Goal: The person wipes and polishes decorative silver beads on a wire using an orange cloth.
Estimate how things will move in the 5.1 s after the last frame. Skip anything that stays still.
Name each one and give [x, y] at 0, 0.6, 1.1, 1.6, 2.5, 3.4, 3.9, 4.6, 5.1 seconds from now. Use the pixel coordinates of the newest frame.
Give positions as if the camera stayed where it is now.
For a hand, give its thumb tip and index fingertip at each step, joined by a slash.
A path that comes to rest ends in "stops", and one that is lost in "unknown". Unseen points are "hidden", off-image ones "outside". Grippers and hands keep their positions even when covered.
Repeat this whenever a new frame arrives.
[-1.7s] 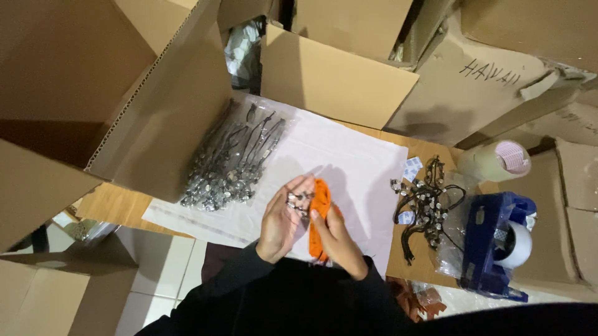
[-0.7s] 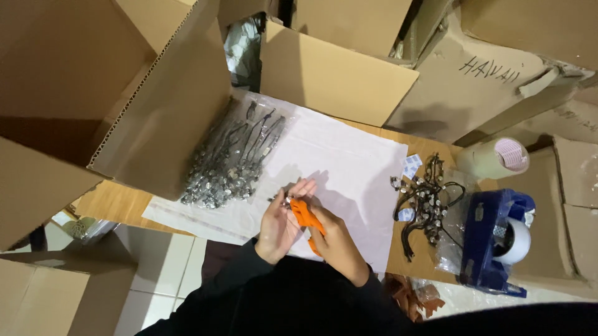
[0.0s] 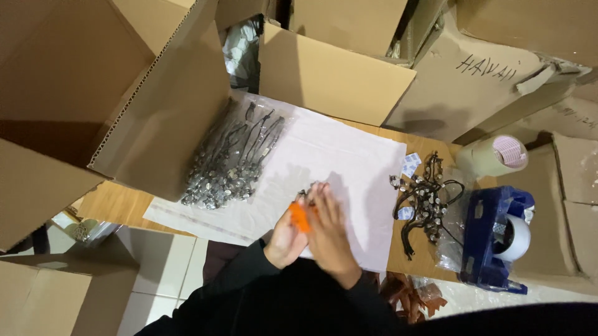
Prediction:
orange cloth: [299, 217] [327, 215] [326, 224] [343, 207] [361, 194] stops
black cord with silver beads: [303, 196] [310, 213] [311, 215] [313, 196] [368, 247] [392, 249] [381, 243] [379, 241] [366, 227]
narrow clear plastic bag: hidden hidden hidden hidden hidden hidden [472, 250] [512, 278] outside
left hand: [299, 199]/[321, 184] [297, 196]/[318, 184] [302, 198]/[320, 191] [317, 196]/[330, 198] [371, 255]/[379, 246] [392, 255]/[388, 265] [378, 248]/[380, 257] [379, 235]/[382, 254] [361, 227]/[368, 240]
right hand: [304, 226]/[298, 198] [340, 198]/[341, 165] [347, 198]/[339, 173] [350, 198]/[370, 171] [383, 240]/[373, 233] [440, 258]/[441, 253] [461, 263]/[472, 265] [521, 315]/[531, 327] outside

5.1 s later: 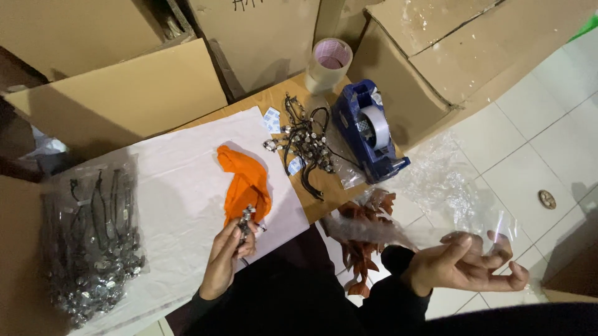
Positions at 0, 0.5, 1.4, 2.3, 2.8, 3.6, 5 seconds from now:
black cord with silver beads: [246, 222] [173, 241] [184, 239] [161, 235] [118, 224] [110, 232] [156, 243]
narrow clear plastic bag: [416, 233] [220, 256] [215, 248] [196, 255] [202, 227] [207, 245] [125, 273]
left hand: [238, 227]/[257, 230] [196, 252]/[191, 239] [219, 248]/[197, 226] [186, 236]/[172, 212] [135, 220]/[122, 204] [110, 234]/[93, 216] [147, 275]/[103, 263]
right hand: [471, 238]/[510, 268] [215, 259]/[217, 242] [194, 241]/[186, 210] [170, 224]/[153, 202] [201, 200]/[192, 202] [219, 213]/[228, 223] [168, 216]/[162, 225]

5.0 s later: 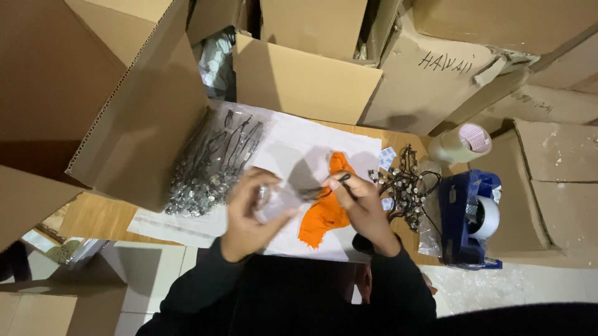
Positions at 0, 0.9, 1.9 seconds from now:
black cord with silver beads: [313, 192] [292, 188] [294, 193]
narrow clear plastic bag: [280, 198] [305, 216] [302, 222]
left hand: [297, 210]/[279, 182] [300, 182]/[299, 178] [299, 188]/[290, 190]
right hand: [330, 180]/[318, 183] [311, 191]/[312, 174] [313, 187]/[306, 188]

